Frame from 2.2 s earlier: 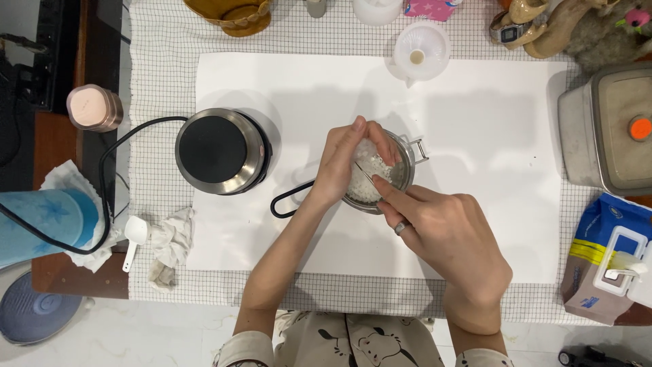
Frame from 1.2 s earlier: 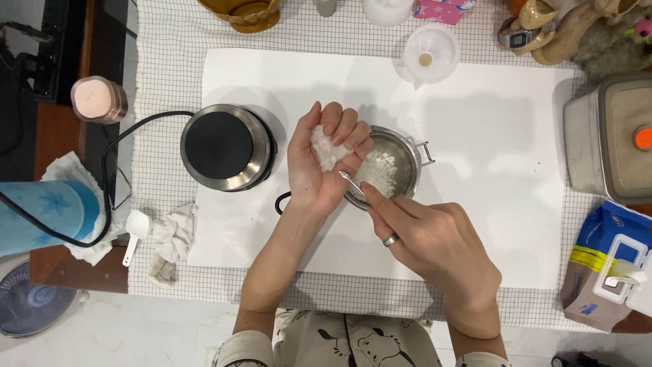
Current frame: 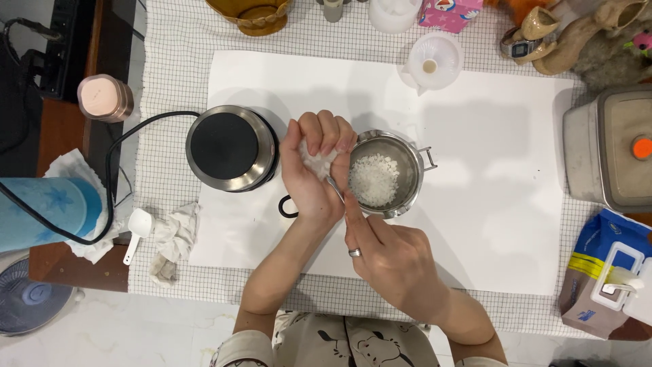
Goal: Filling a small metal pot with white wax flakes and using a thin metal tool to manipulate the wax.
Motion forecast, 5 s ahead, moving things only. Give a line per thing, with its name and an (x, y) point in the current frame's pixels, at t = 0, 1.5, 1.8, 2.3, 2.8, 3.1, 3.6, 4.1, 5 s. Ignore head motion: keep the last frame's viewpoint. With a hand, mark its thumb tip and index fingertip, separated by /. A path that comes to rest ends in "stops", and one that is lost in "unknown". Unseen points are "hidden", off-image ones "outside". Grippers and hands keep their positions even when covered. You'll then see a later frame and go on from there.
white wax chunk: (317, 161) (347, 168) (354, 172) (369, 150) (382, 155) (381, 158) (379, 164) (374, 163) (362, 161)
thin metal tool: (337, 190) (355, 191) (358, 190) (391, 192) (386, 192) (404, 191) (419, 191) (490, 156) (405, 169)
left hand: (298, 121)/(310, 157) (305, 127)/(333, 164) (310, 127)/(336, 163) (396, 124)/(386, 162) (382, 118)/(404, 157) (407, 143)/(413, 165) (416, 176)/(409, 181) (400, 151)/(422, 169) (363, 122)/(412, 142)
right hand: (374, 225)/(345, 199) (376, 223)/(362, 195) (381, 228)/(365, 192) (415, 226)/(398, 193) (409, 219)/(402, 218) (417, 221)/(412, 203) (450, 226)/(428, 197) (496, 179)/(493, 154) (420, 175)/(425, 172)

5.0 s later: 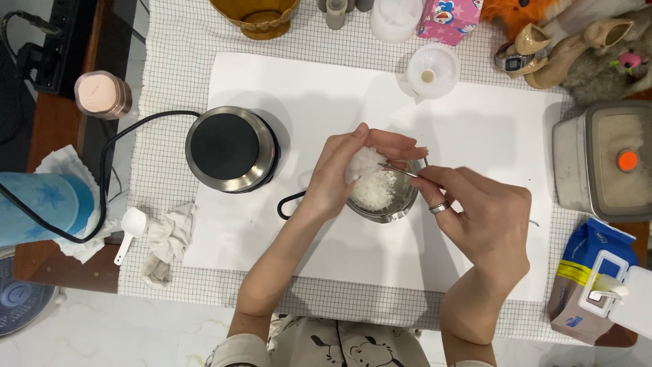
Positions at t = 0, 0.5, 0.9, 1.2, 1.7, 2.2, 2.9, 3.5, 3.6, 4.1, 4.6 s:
white wax chunk: (365, 163) (364, 166) (365, 162) (362, 159) (355, 151) (366, 156) (378, 157) (376, 158) (378, 159) (380, 161) (378, 164)
thin metal tool: (405, 172) (401, 177) (397, 172) (391, 169) (384, 160) (398, 173) (407, 180) (413, 180) (402, 178) (427, 177) (429, 173)
left hand: (368, 125)/(414, 145) (365, 129)/(414, 156) (360, 122)/(418, 148) (352, 120)/(412, 140) (335, 119)/(386, 120) (351, 120)/(399, 135) (373, 125)/(420, 147) (372, 126)/(414, 144) (374, 126)/(416, 148) (386, 131)/(416, 143) (382, 129)/(416, 143)
right hand: (420, 179)/(425, 176) (414, 177)/(418, 191) (406, 171)/(411, 184) (402, 166)/(407, 180) (388, 159)/(395, 171) (400, 173)/(407, 177) (413, 182)/(421, 189) (425, 180)/(433, 188) (417, 181)/(422, 183) (440, 181)/(438, 186) (439, 173)/(445, 182)

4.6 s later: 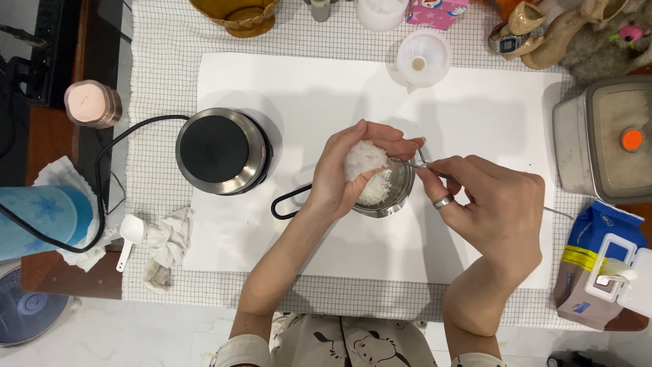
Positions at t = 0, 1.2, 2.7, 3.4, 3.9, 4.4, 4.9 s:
white wax chunk: (364, 160) (365, 162) (381, 165) (370, 159) (364, 165) (356, 139) (372, 163)
thin metal tool: (418, 166) (408, 172) (412, 175) (417, 169) (402, 158) (421, 171) (385, 173)
left hand: (365, 123)/(401, 136) (349, 116)/(395, 153) (368, 121)/(419, 150) (376, 124)/(396, 157) (374, 137)/(407, 130) (377, 144)/(376, 128) (373, 128)/(369, 159)
right hand: (428, 165)/(435, 174) (411, 170)/(424, 185) (416, 174)/(426, 183) (402, 189)/(413, 168) (388, 168)/(390, 159) (403, 182)/(402, 163) (371, 174)/(380, 176)

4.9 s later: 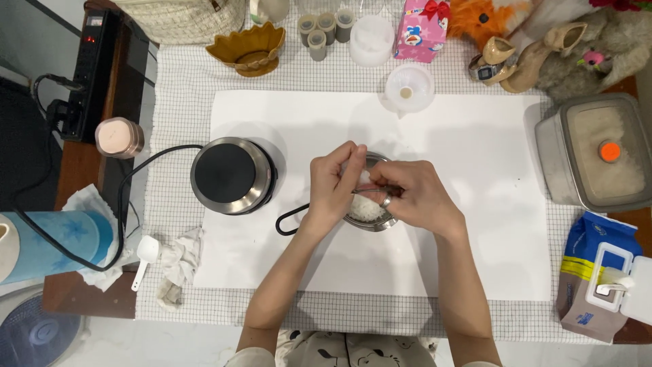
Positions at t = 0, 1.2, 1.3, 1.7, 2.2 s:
thin metal tool: (377, 188) (408, 174) (406, 177) (409, 174) (425, 175)
left hand: (362, 148)/(361, 175) (374, 154)/(385, 172) (379, 164)/(394, 168) (374, 187)/(381, 179) (380, 178)/(372, 176)
right hand: (364, 189)/(373, 191) (386, 177)/(386, 177) (384, 185)/(382, 184) (388, 196)/(388, 181) (407, 168)/(399, 178)

